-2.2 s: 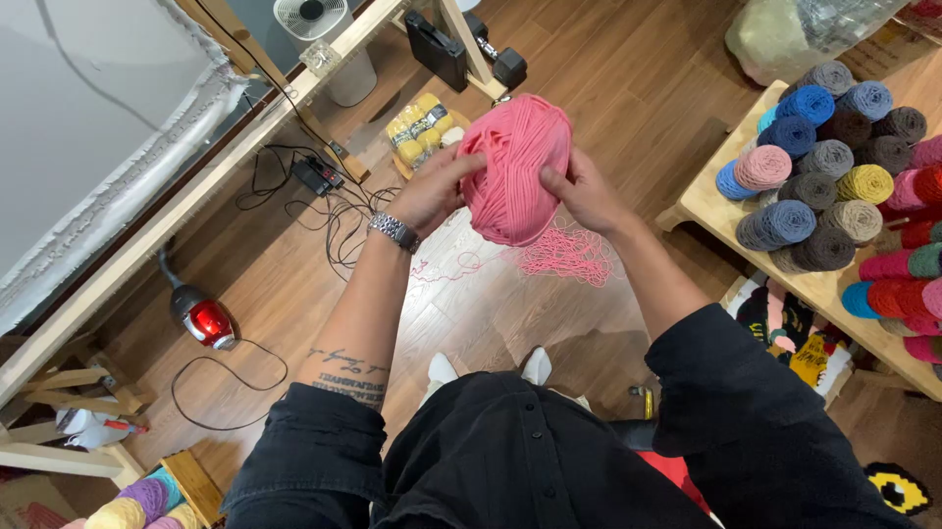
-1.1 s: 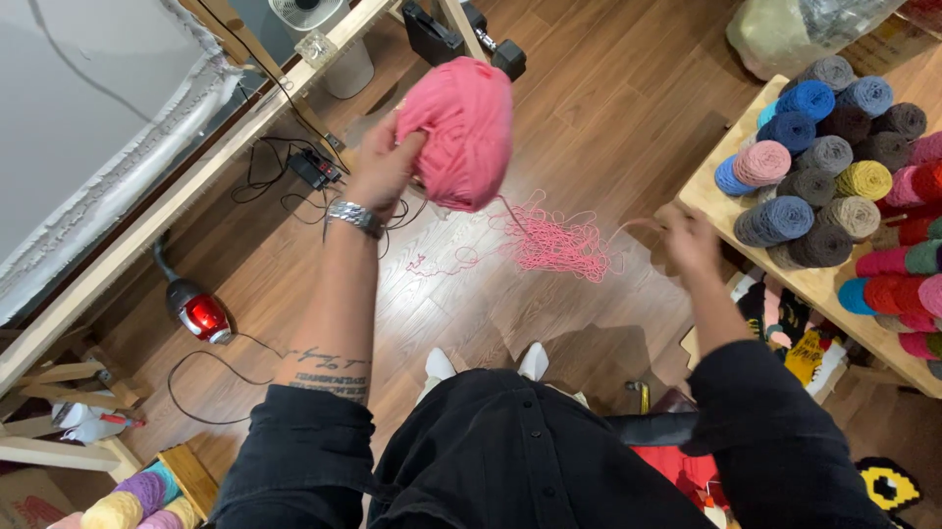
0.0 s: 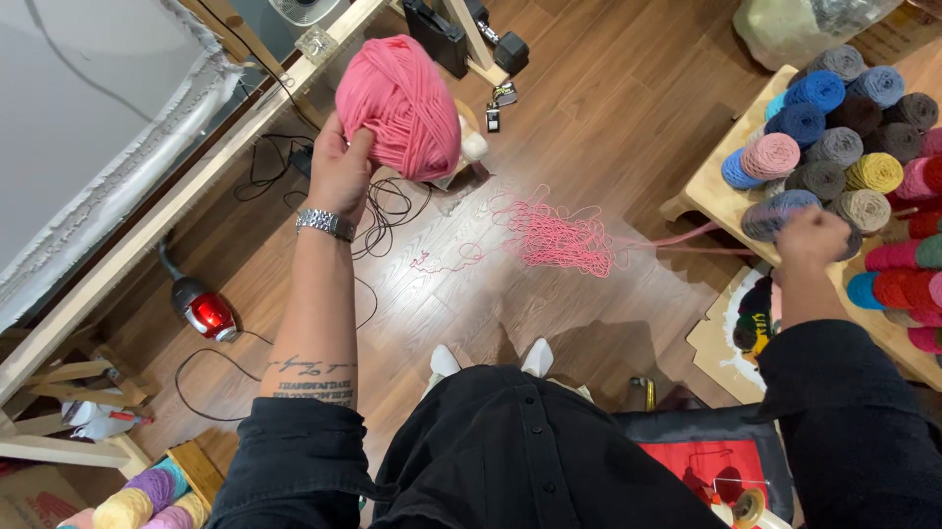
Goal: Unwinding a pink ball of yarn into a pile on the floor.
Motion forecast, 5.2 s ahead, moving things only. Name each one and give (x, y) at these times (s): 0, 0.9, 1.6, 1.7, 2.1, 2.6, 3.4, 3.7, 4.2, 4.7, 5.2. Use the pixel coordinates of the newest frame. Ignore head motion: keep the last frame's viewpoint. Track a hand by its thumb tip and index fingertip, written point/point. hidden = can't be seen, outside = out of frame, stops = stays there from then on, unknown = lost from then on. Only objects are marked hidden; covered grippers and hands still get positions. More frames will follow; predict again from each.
pink ball of yarn: (399, 107) (428, 126) (480, 114) (462, 109) (461, 120) (462, 162) (511, 160) (528, 159) (525, 173) (451, 151) (450, 137)
left hand: (375, 133)/(378, 109) (390, 149)/(396, 109) (443, 134)/(448, 102) (428, 132)/(429, 98) (431, 155)/(436, 132) (422, 165)/(427, 132) (470, 159)/(475, 126) (492, 151)/(481, 138) (517, 185)/(503, 182) (432, 165)/(431, 154) (418, 150)/(419, 140)
right hand: (818, 214)/(793, 214) (720, 169)/(732, 179) (528, 224)/(525, 238) (567, 201)/(564, 220) (642, 197)/(636, 213) (705, 166)/(704, 174) (543, 191)/(535, 141) (547, 178)/(546, 152) (531, 191)/(530, 146) (704, 131)/(698, 150) (627, 199)/(658, 169)

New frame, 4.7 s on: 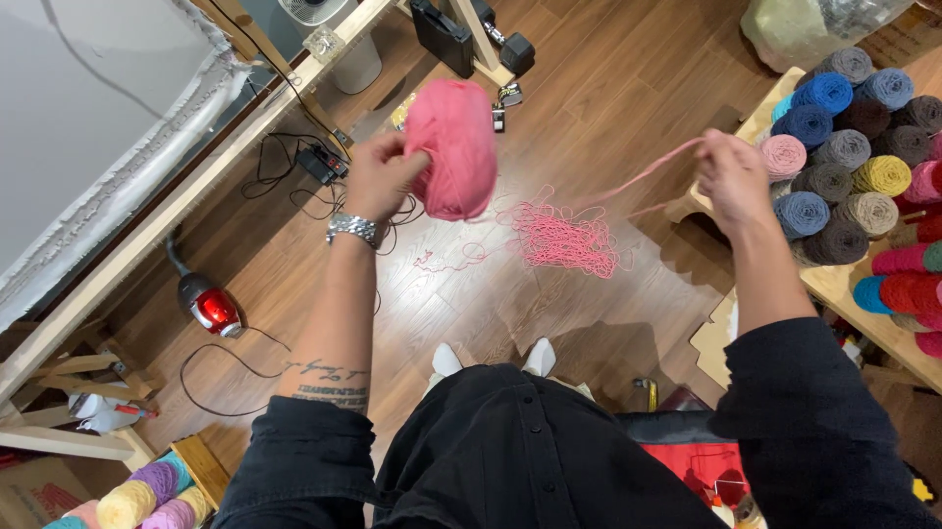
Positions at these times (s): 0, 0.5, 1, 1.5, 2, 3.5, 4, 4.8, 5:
pink ball of yarn: (452, 148) (451, 135) (456, 113) (419, 123) (515, 160) (450, 109) (437, 116) (384, 171) (358, 174)
left hand: (433, 163)/(432, 151) (419, 147)/(421, 137) (431, 139)/(422, 135) (395, 140)/(385, 141) (477, 163)/(483, 145) (421, 140)/(420, 126) (411, 138)/(407, 135) (355, 179)/(352, 177) (328, 183)/(321, 183)
right hand: (705, 131)/(700, 150) (628, 199)/(659, 169) (561, 202)/(554, 217) (768, 222)/(753, 217) (530, 195)/(524, 171) (619, 178)/(613, 180) (698, 201)/(726, 201) (726, 128)/(711, 147) (797, 158)/(784, 183)

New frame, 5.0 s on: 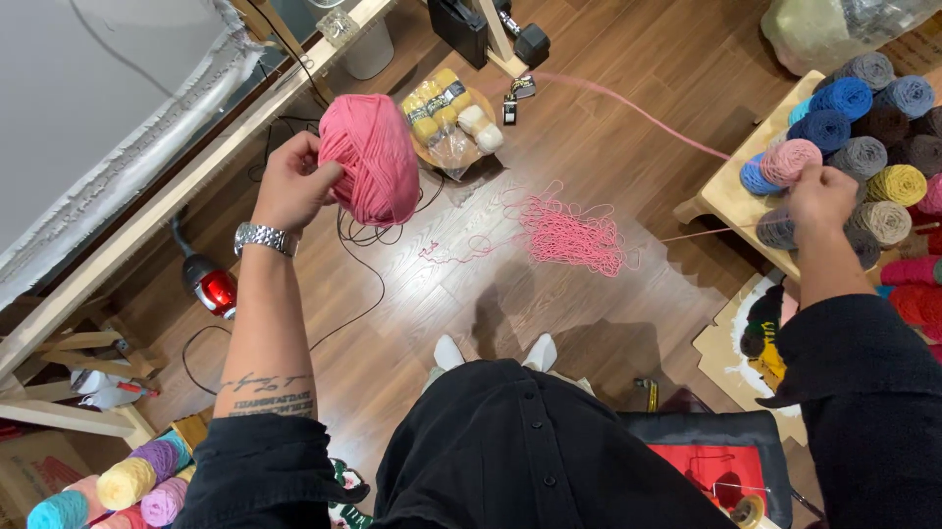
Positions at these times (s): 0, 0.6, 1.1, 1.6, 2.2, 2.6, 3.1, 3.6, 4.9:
pink ball of yarn: (369, 159) (500, 119) (415, 115) (520, 141) (405, 140) (458, 127) (485, 124) (493, 121) (485, 138)
left hand: (338, 166)/(332, 166) (462, 133)/(460, 121) (385, 132)/(380, 123) (475, 150)/(479, 140) (375, 154)/(374, 145) (420, 140)/(425, 125) (442, 138)/(450, 123) (451, 139)/(451, 128) (441, 139)/(448, 128)
right hand: (814, 162)/(800, 187) (522, 207)/(527, 220) (793, 175)/(781, 179) (559, 183)/(590, 106) (751, 116)/(740, 127) (610, 164)/(639, 105) (500, 226)/(485, 230) (502, 201)/(496, 200) (558, 109)/(522, 160)

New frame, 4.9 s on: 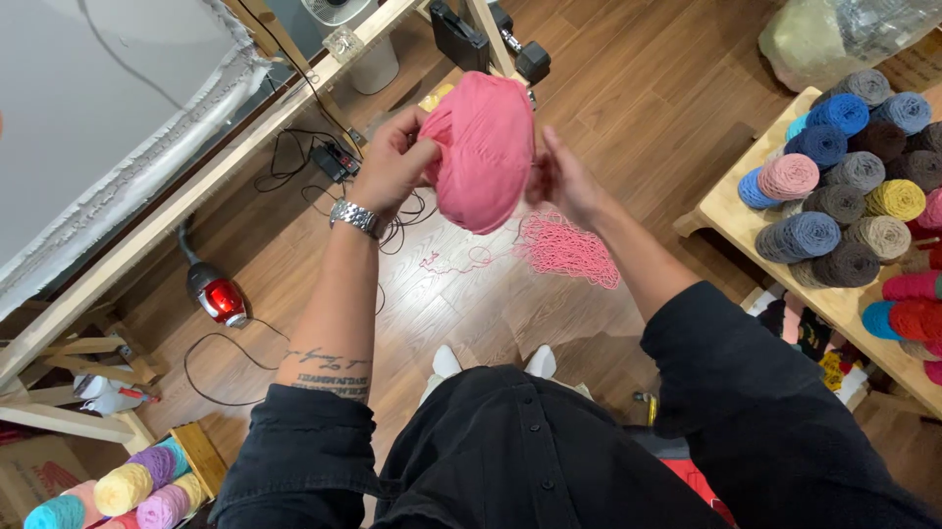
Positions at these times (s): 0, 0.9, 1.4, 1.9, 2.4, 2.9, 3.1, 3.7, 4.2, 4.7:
pink ball of yarn: (478, 151) (473, 139) (407, 120) (481, 130) (439, 149) (349, 135) (407, 156) (500, 171) (494, 177) (406, 150)
left hand: (436, 152)/(443, 141) (436, 146)/(442, 135) (369, 127)/(367, 128) (441, 132)/(438, 136) (396, 151)/(403, 139) (315, 152)/(306, 149) (371, 162)/(366, 151) (470, 165)/(465, 149) (474, 178)/(472, 171) (384, 157)/(387, 162)
right hand: (550, 124)/(516, 172) (548, 163)/(525, 145) (657, 167)/(665, 182) (497, 221)/(526, 147) (568, 145)/(555, 159) (721, 217)/(716, 223) (611, 179)/(645, 161) (525, 171)/(521, 132) (528, 162)/(527, 138) (729, 174)/(717, 183)

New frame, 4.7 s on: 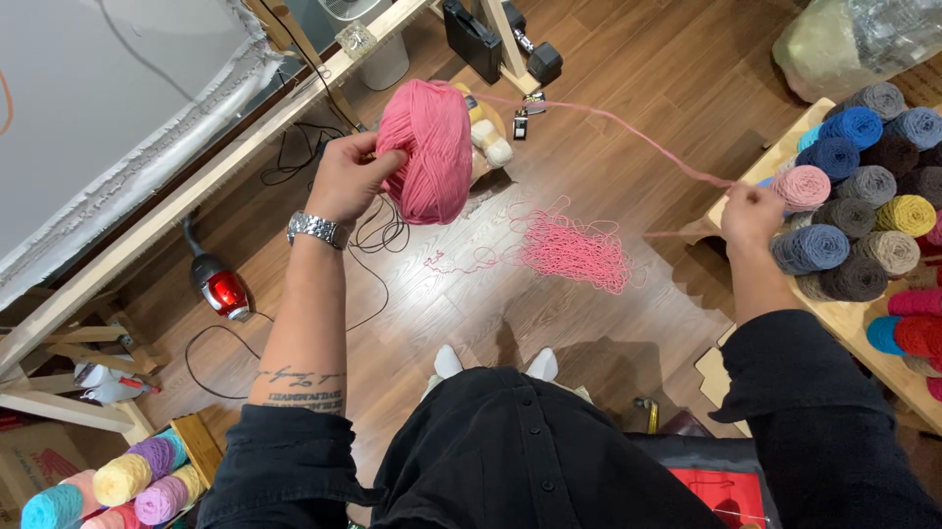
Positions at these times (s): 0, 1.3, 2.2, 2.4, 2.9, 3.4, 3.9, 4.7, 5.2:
pink ball of yarn: (424, 151) (367, 107) (420, 155) (359, 141) (412, 139) (460, 147) (427, 206) (514, 195) (380, 185)
left hand: (401, 157)/(404, 163) (351, 123)/(346, 120) (394, 160)/(398, 152) (337, 154)/(337, 149) (388, 155)/(386, 143) (432, 167)/(427, 152) (399, 224)/(398, 211) (478, 199)/(482, 184) (357, 196)/(353, 184)
right hand: (743, 185)/(730, 193) (741, 238)/(726, 247) (618, 165)/(622, 182) (708, 194)/(710, 203) (587, 199)/(599, 176) (524, 224)/(516, 190) (606, 172)/(594, 172) (581, 162)/(520, 180) (694, 188)/(690, 198)

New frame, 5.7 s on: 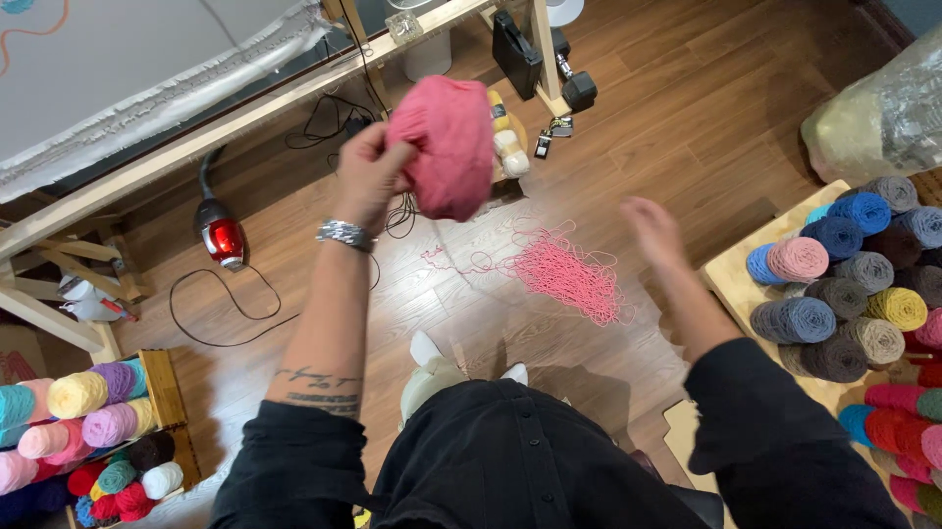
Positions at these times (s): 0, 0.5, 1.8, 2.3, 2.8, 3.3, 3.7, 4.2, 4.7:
pink ball of yarn: (442, 147) (474, 137) (471, 164) (411, 163) (501, 152) (518, 177) (449, 174) (390, 154) (494, 178)
left hand: (414, 150)/(413, 139) (444, 166)/(442, 157) (437, 162)/(441, 151) (381, 156)/(383, 151) (475, 156)/(471, 146) (486, 173)/(488, 153) (419, 166)/(419, 153) (364, 160)/(356, 159) (463, 172)/(468, 157)
right hand: (622, 201)/(629, 196) (573, 216)/(568, 222) (590, 174)/(586, 197) (751, 256)/(751, 270) (509, 251)/(489, 235) (497, 250)/(493, 244) (631, 195)/(619, 197) (755, 277)/(749, 282) (568, 170)/(528, 183)

